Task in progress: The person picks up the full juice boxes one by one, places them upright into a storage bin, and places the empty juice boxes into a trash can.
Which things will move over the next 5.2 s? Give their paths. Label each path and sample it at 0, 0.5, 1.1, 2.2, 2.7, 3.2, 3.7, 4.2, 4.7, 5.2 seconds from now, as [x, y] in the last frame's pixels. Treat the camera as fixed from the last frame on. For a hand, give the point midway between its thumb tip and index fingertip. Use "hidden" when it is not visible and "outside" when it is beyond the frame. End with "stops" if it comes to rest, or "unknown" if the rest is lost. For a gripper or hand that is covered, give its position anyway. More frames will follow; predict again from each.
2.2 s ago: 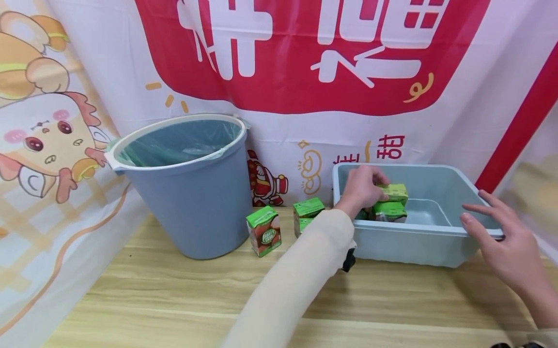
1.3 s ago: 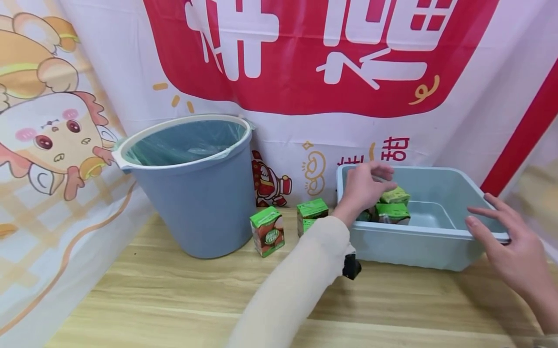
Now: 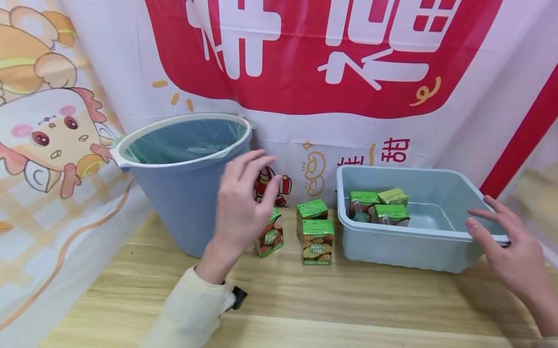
green pineapple juice box: [317, 243] [317, 243] [317, 243] [317, 243] [317, 243] [313, 241] [300, 250] [298, 253] [292, 247] [281, 215]
left hand: [274, 168] [181, 159] [164, 158] stops
right hand: [464, 217] [464, 217] [463, 214] [343, 197] [302, 209] [293, 223] [292, 233] [290, 240] [291, 232] [287, 199]

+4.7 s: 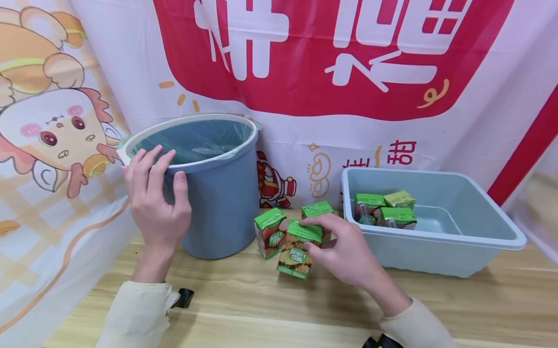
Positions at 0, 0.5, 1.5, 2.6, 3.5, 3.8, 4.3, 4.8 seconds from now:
green pineapple juice box: [298, 249] [288, 217] [268, 131] [216, 136] [216, 149] hidden hidden hidden
right hand: [297, 234] [294, 201] [296, 125] [228, 132] [218, 142] [218, 145] [223, 156] [254, 181]

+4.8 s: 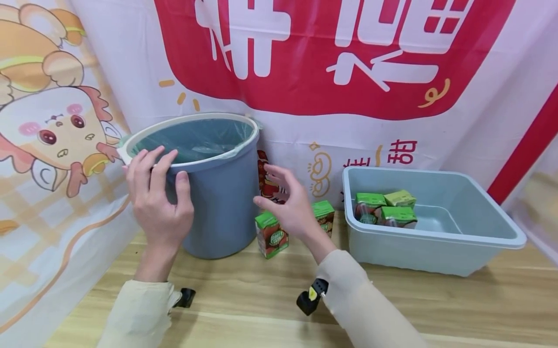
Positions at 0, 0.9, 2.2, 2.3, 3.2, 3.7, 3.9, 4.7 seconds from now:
red and green juice box: [272, 235] [266, 237] [268, 198] [268, 188] [267, 121] [236, 120] [227, 126] [223, 139]
right hand: [256, 180] [260, 223] [278, 181] [280, 172] [295, 116] [259, 115] [244, 121] [226, 136]

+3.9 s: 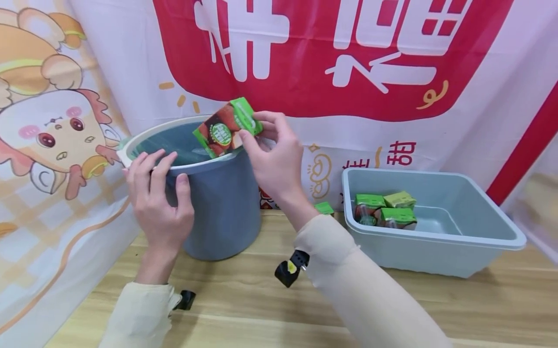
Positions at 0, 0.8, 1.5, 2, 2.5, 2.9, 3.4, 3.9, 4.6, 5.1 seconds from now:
red and green juice box: [227, 129] [222, 142] [223, 146] hidden hidden hidden hidden hidden hidden hidden
green pineapple juice box: [324, 209] [324, 209] [324, 209] [324, 209] [324, 209] [324, 209] [324, 209] [310, 224] [299, 233] [293, 229]
right hand: [244, 123] [225, 138] [224, 141] [225, 144] [238, 146] [267, 165] [288, 189] [292, 204] [288, 218] [287, 216]

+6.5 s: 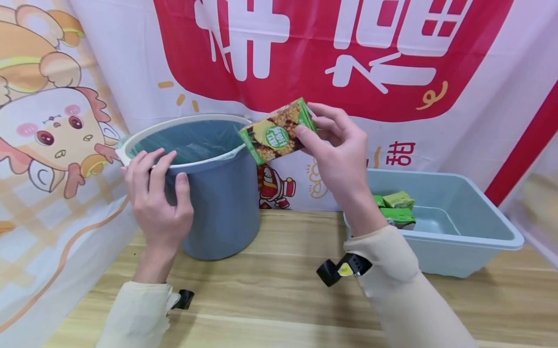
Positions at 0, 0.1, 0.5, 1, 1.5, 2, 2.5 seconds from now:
green pineapple juice box: [277, 131] [273, 129] [260, 117] [231, 131] [223, 139] [228, 142] hidden
right hand: [298, 116] [295, 112] [276, 104] [240, 122] [229, 134] [227, 138] [230, 145]

